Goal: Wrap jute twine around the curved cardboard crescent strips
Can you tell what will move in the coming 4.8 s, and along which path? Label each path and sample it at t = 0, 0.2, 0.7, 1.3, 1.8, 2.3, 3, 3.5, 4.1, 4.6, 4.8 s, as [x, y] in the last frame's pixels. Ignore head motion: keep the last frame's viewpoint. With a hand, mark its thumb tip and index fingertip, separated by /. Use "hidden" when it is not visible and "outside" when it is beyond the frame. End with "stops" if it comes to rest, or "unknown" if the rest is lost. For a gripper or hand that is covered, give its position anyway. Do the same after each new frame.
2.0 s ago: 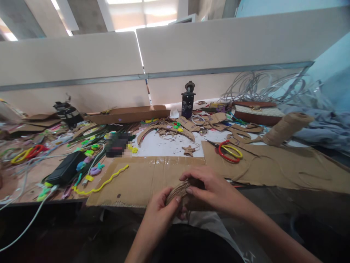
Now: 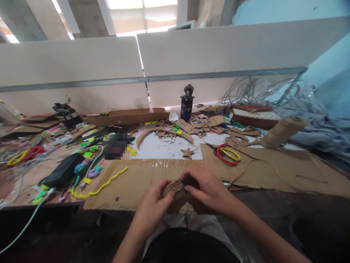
twine-covered cardboard crescent: [174, 188] [177, 185] [182, 182] [182, 183] [180, 183] [178, 182] [182, 183] [183, 182] [185, 181] [193, 180] [191, 180]
left hand: [175, 192]/[178, 187] [171, 187]/[175, 178] [175, 197]/[181, 187] [175, 199]/[181, 188] [175, 200]/[181, 188] [176, 199]/[183, 189] [178, 198]/[185, 187] [178, 197]/[185, 186] [178, 192]/[183, 182] [180, 179]/[183, 177] [180, 181]/[182, 178]
right hand: [189, 186]/[185, 183] [187, 184]/[183, 182] [194, 185]/[193, 187] [195, 181]/[192, 182] [189, 184]/[188, 185] [186, 182]/[185, 183] [193, 178]/[190, 179] [194, 183]/[191, 184] [197, 188]/[190, 182] [209, 182]/[204, 178] [207, 184]/[202, 181]

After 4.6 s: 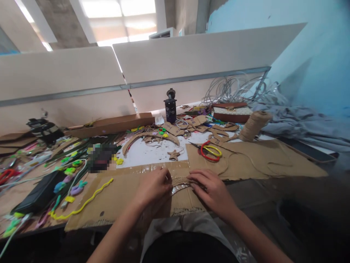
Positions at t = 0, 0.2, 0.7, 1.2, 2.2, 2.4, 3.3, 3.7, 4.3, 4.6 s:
twine-covered cardboard crescent: [178, 183] [177, 183] [177, 186] [179, 187] [187, 190] [189, 191] [193, 189] stops
left hand: [167, 183]/[170, 181] [167, 186]/[169, 182] [172, 191]/[169, 185] [185, 193]/[179, 192] [192, 199]/[187, 199] [194, 200]/[191, 198] [196, 196]/[192, 195] [193, 192]/[193, 190] [195, 193]/[198, 189] [193, 195]/[195, 187]
right hand: [193, 183]/[188, 180] [192, 185]/[187, 182] [192, 185]/[188, 184] [194, 183]/[190, 182] [202, 187]/[193, 184] [202, 187]/[194, 184] [204, 187]/[196, 185] [206, 186]/[200, 184] [206, 184]/[204, 184] [205, 186]/[200, 186]

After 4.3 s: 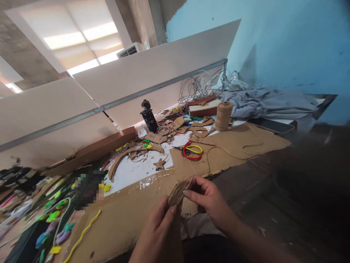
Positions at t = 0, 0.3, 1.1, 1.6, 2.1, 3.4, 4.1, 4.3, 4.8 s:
twine-covered cardboard crescent: [175, 199] [175, 201] [176, 201] [175, 201] [175, 203] [171, 202] [156, 202] [156, 203] [160, 199]
scissors with red and yellow handles: [190, 150] [190, 150] [190, 150] [190, 150] [190, 150] [190, 150] [187, 151] [186, 152] [201, 166]
left hand: [177, 204]/[182, 197] [176, 207]/[180, 196] [182, 202]/[185, 196] [181, 201]/[185, 196] [179, 207]/[182, 205] [172, 212]/[177, 205] [161, 200]/[164, 200] [160, 199]/[163, 200] [164, 197]/[168, 195]
right hand: [183, 192]/[185, 191] [182, 195]/[181, 194] [180, 194]/[183, 196] [179, 195]/[180, 197] [180, 193]/[179, 194] [169, 208]/[171, 207] [189, 156]/[188, 151] [190, 155]/[187, 150] [206, 180]/[196, 159]

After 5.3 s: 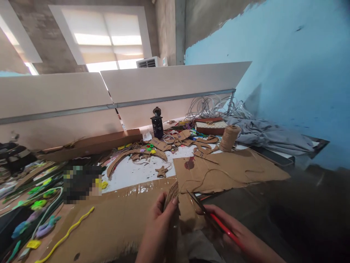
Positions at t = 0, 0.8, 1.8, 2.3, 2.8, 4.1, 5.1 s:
twine-covered cardboard crescent: [172, 197] [184, 197] [183, 195] [183, 194] [178, 193] [162, 198] [162, 199]
scissors with red and yellow handles: [211, 217] [208, 216] [209, 214] [205, 211] [204, 204] [189, 165] [189, 165]
left hand: [177, 196]/[176, 194] [191, 199]/[181, 193] unknown
right hand: [219, 235]/[199, 210] [199, 221]/[189, 205] [204, 217]/[188, 204] [201, 215]/[186, 204] [200, 206]/[187, 194] [167, 196]/[166, 197] [168, 189]/[169, 188]

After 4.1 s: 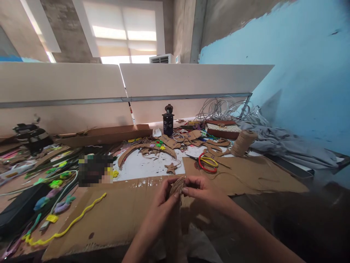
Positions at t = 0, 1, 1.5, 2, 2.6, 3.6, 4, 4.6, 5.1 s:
twine-covered cardboard crescent: [176, 191] [174, 193] [147, 190] [133, 198] [137, 197] [161, 194] [152, 197] [158, 218] [147, 238]
scissors with red and yellow handles: [205, 163] [205, 163] [200, 161] [202, 156] stops
loose length of jute twine: [224, 174] [224, 174] [224, 174] [224, 174] [176, 184] [191, 190] [199, 187] [165, 224] [152, 243]
left hand: [182, 191]/[183, 181] [177, 198]/[180, 198] [143, 208]/[142, 203] [131, 215]/[131, 202] [136, 222]/[130, 204] [148, 222]/[152, 225] [141, 226]/[142, 230] [150, 246]/[153, 250] [152, 252]/[153, 256]
right hand: [181, 191]/[178, 191] [182, 184]/[181, 184] [202, 162]/[200, 162] [204, 159]/[202, 155] [179, 184]/[178, 188] [191, 180]/[191, 181] [204, 190]/[201, 188] [175, 216]/[169, 216] [154, 230]/[158, 240]

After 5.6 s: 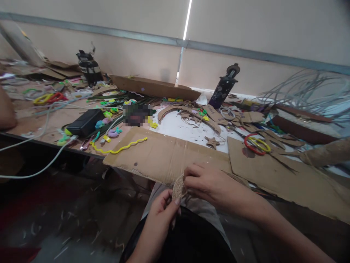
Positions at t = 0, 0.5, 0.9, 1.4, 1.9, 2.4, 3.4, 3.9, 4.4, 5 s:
loose length of jute twine: [183, 193] [183, 193] [184, 193] [183, 184] [181, 180] [182, 181] [184, 179] [186, 178] [185, 179] [189, 179]
right hand: [187, 188]/[192, 194] [186, 188]/[192, 194] [187, 189]/[192, 196] [189, 190]/[191, 195] [187, 189]/[189, 193] [185, 189]/[190, 193] [193, 185]/[191, 189] [191, 184]/[190, 191] [189, 183]/[190, 188] [194, 183]/[189, 188]

